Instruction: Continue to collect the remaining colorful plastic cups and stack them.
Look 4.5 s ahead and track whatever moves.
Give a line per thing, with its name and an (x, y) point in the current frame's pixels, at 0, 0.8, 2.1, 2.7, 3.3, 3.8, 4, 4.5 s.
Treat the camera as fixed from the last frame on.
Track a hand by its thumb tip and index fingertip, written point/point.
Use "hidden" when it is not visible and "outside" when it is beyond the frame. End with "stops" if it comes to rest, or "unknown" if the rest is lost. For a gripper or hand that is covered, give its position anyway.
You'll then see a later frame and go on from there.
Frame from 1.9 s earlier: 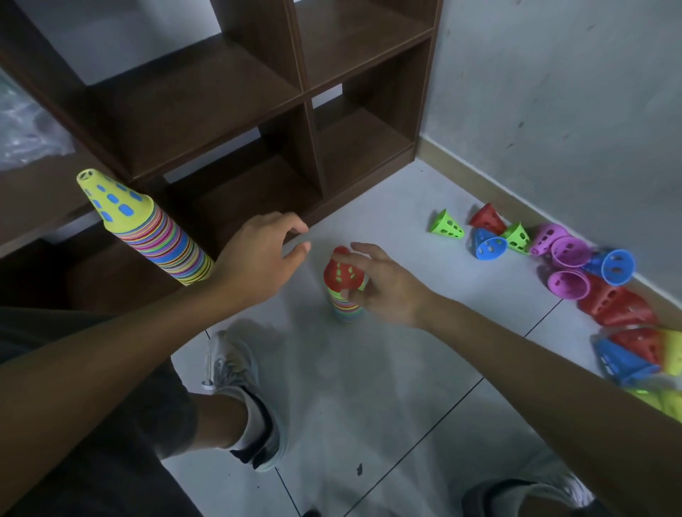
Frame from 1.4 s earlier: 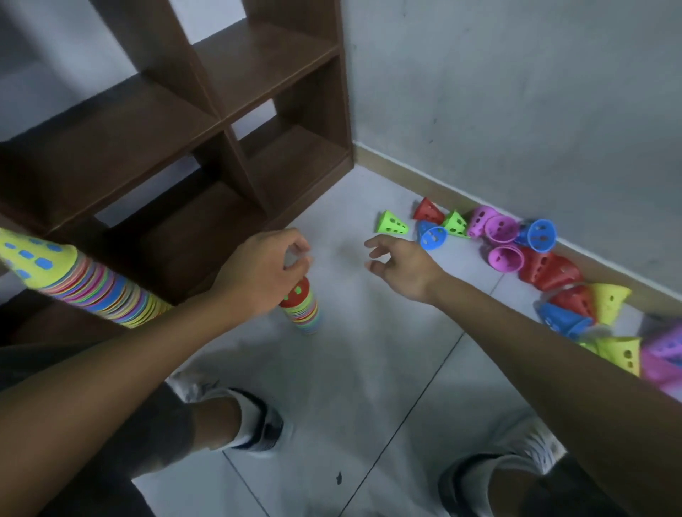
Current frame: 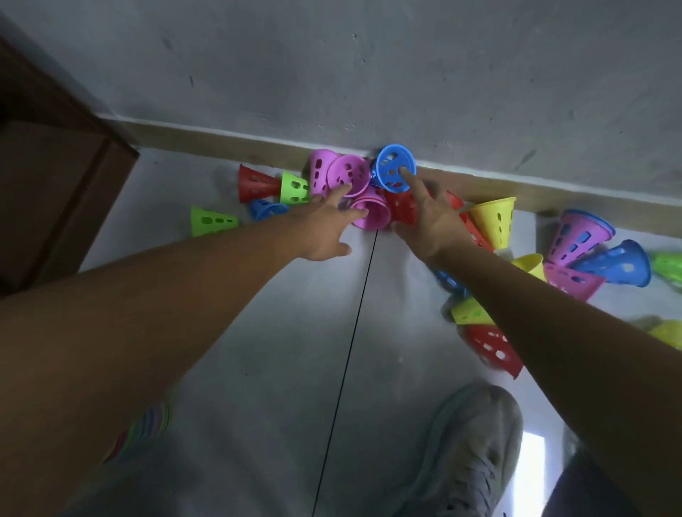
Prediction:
pink perforated cup: (370, 211) (299, 258) outside outside outside outside outside outside
pink perforated cup: (348, 174) (258, 220) outside outside outside outside outside hidden
blue perforated cup: (393, 168) (382, 181) hidden outside outside outside outside outside
red perforated cup: (401, 207) (383, 225) outside outside outside outside outside outside
left hand: (349, 249)/(364, 206) (282, 270)/(289, 240) outside outside outside outside outside outside
right hand: (396, 224)/(406, 170) (376, 213)/(383, 200) outside outside outside outside outside outside

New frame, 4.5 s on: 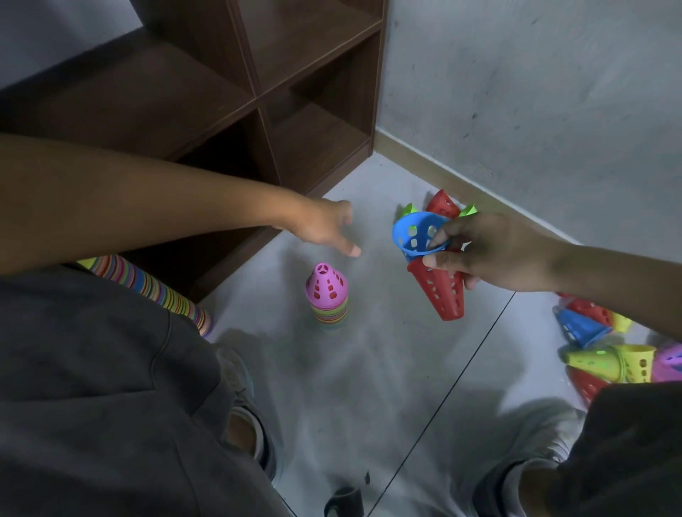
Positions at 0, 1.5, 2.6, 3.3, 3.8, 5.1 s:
blue perforated cup: (420, 235) (311, 263) (314, 405) (320, 421) (314, 425) (326, 298)
red perforated cup: (440, 287) (440, 293) (417, 281) (443, 326) (442, 319) (428, 304)
left hand: (360, 252)/(351, 220) (304, 245)/(307, 256) (332, 295)/(299, 290) (327, 415)/(338, 384) (315, 437)/(312, 411) (336, 268)/(337, 265)
right hand: (427, 258)/(427, 250) (425, 268)/(425, 259) (435, 266)/(432, 271) (465, 316)/(461, 320) (463, 310)/(459, 314) (449, 286)/(445, 293)

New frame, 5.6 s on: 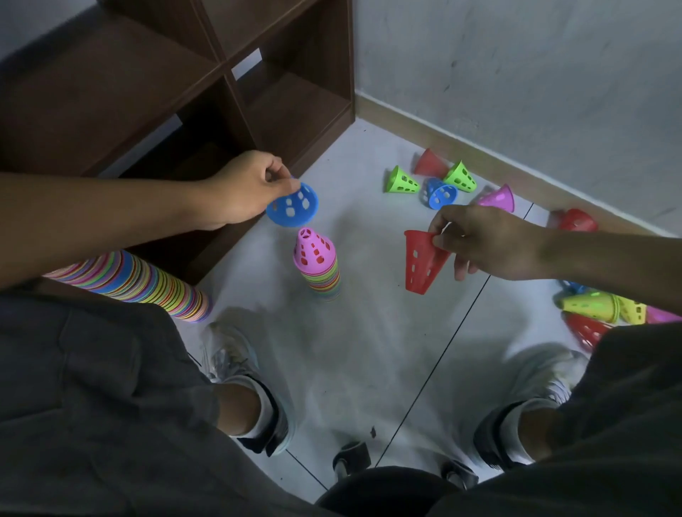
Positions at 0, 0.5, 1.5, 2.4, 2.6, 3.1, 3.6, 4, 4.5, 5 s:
blue perforated cup: (292, 204) (303, 208) (317, 256) hidden hidden hidden hidden hidden hidden hidden
red perforated cup: (423, 260) (423, 257) (373, 217) (312, 255) stops
pink perforated cup: (498, 199) (498, 199) (498, 199) (498, 199) (498, 199) (498, 199) (498, 199) (477, 184) stops
blue perforated cup: (439, 193) (439, 193) (439, 193) (439, 193) (439, 193) (439, 193) (439, 193) (441, 189) (420, 184) (418, 183)
green perforated cup: (401, 181) (401, 181) (401, 181) (401, 181) (401, 181) (401, 181) (398, 185) (396, 187) (393, 191) (380, 187)
left hand: (297, 182)/(290, 183) (303, 239)/(294, 199) (368, 217)/(362, 200) (349, 229)/(345, 214) (385, 217)/(383, 204) (425, 195)/(418, 176) (447, 190)/(437, 150) (442, 190)/(439, 166) (415, 174)/(417, 172) (419, 170)/(419, 168)
right hand: (439, 236)/(435, 244) (437, 234)/(434, 241) (410, 224)/(411, 224) (467, 220)/(467, 212) (491, 221)/(494, 203) (480, 208)/(496, 175) (474, 200)/(469, 155) (464, 203)/(456, 164) (468, 192)/(467, 172) (459, 190)/(454, 176)

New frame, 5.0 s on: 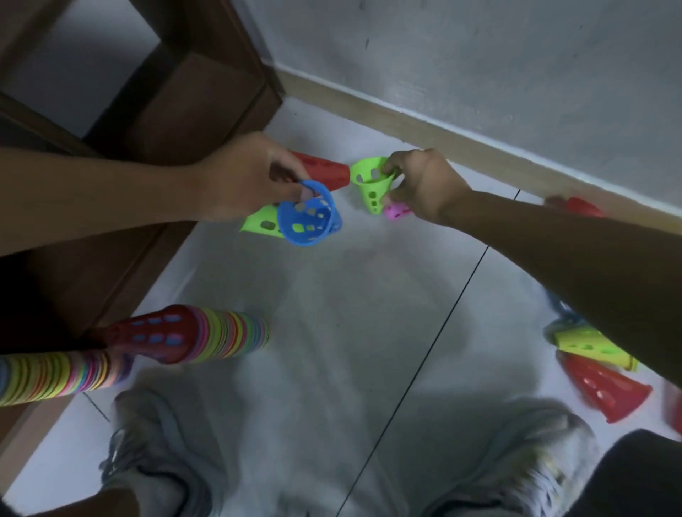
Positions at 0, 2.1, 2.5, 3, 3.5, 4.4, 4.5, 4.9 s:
pink perforated cup: (396, 209) (190, 402) (189, 359) (66, 338) (134, 332) (44, 391) stops
green perforated cup: (372, 182) (43, 386) (27, 412) (27, 412) (27, 412) hidden hidden hidden
blue perforated cup: (308, 214) outside outside outside outside outside outside outside
green perforated cup: (263, 222) outside outside outside outside outside outside outside
red perforated cup: (322, 172) outside (14, 295) outside outside (11, 214) outside outside
left hand: (306, 195)/(309, 191) outside outside outside outside outside outside outside
right hand: (394, 199)/(388, 177) (154, 341)/(171, 363) (167, 307)/(175, 306) (111, 300)/(68, 266) (153, 306)/(126, 289) outside/(19, 256) outside/(22, 265) (58, 332)/(89, 296)

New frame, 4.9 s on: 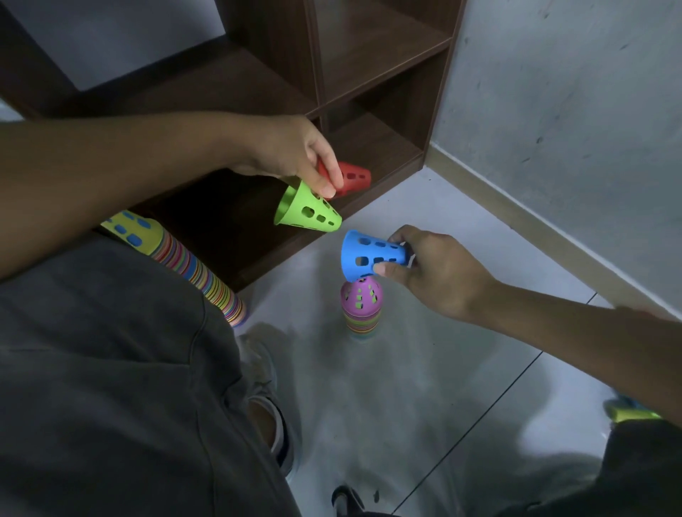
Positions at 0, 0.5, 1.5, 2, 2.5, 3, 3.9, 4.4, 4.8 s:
blue perforated cup: (370, 256) (360, 294) (360, 294) hidden hidden hidden hidden hidden hidden
green perforated cup: (306, 210) (315, 211) (357, 259) (360, 289) (360, 289) hidden hidden hidden hidden
red perforated cup: (347, 178) (355, 177) (353, 172) (353, 173) (368, 203) (360, 284) (363, 292) stops
left hand: (329, 195)/(340, 186) (336, 193)/(348, 184) (341, 176)/(347, 166) (339, 187)/(353, 152) (351, 199)/(351, 180) (335, 200)/(334, 192) (511, 284)/(510, 271) outside outside
right hand: (378, 263)/(392, 250) (362, 273)/(369, 243) (368, 241)/(385, 235) (369, 200)/(397, 170) (380, 198)/(393, 197) (359, 263)/(369, 246) (638, 299)/(643, 293) outside outside

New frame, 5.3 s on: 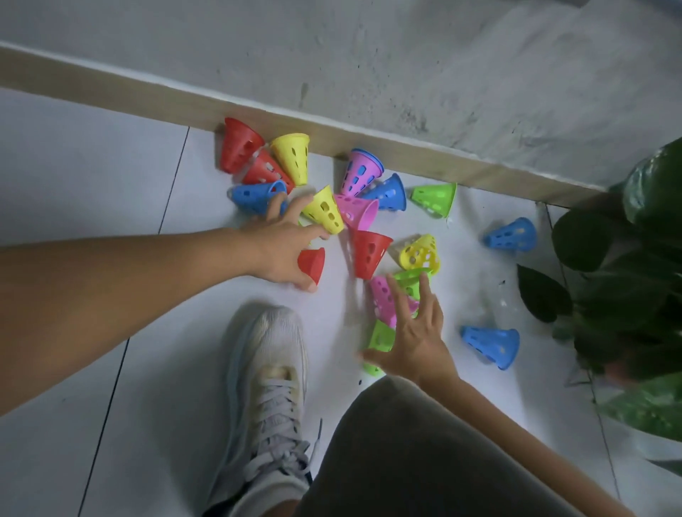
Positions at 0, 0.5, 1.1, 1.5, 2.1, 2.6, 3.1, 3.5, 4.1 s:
red perforated cup: (311, 264) (303, 263) (264, 254) (184, 240) (90, 229) outside hidden hidden hidden
nested yellow and green cups: hidden hidden (251, 233) (159, 214) (62, 201) outside hidden hidden hidden
bunch of pink and green cups: (392, 304) (396, 279) (353, 252) (287, 238) (217, 220) outside hidden hidden hidden
blue perforated cup: (258, 196) (258, 196) (211, 198) (194, 199) (150, 182) stops
red perforated cup: (369, 252) (369, 252) (318, 233) (239, 229) (215, 310) stops
yellow perforated cup: (324, 210) (324, 210) (305, 195) (262, 194) (184, 182) (113, 221) stops
left hand: (315, 290)/(328, 235) (316, 295)/(308, 252) (279, 279)/(268, 238) (205, 254)/(188, 219) (106, 242)/(91, 199) unknown
right hand: (353, 348)/(391, 273) (362, 297)/(390, 250) (328, 251)/(347, 234) (266, 244)/(284, 217) (196, 245)/(211, 202) outside unknown

